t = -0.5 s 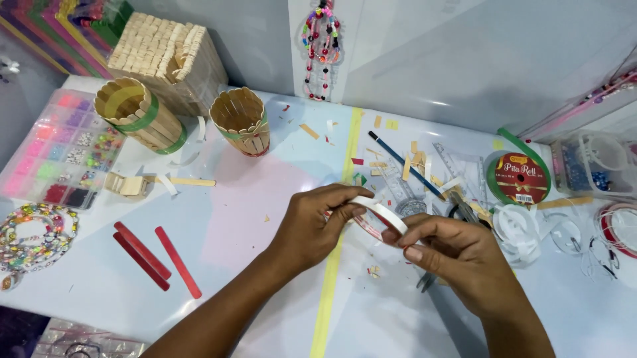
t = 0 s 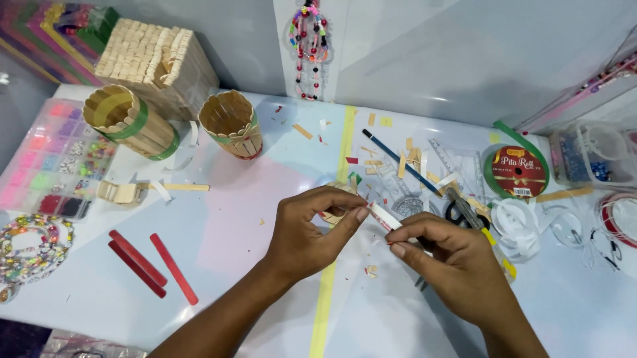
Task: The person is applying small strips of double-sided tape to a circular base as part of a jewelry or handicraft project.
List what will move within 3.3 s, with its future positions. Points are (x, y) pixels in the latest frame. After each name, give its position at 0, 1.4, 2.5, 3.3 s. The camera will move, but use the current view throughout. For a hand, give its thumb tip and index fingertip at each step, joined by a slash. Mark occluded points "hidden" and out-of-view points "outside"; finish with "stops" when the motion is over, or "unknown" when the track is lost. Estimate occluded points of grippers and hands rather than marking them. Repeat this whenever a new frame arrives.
white double-sided tape roll: (388, 222) (392, 247) stops
tiny red craft stick piece: hidden (404, 234) (389, 231) (387, 231)
left hand: (364, 212)/(365, 208) (375, 224)/(375, 227) (380, 229)/(382, 235) (380, 230)/(381, 236)
right hand: (395, 249)/(388, 241) (409, 240)/(405, 235) (393, 240)/(395, 232) (392, 240)/(392, 232)

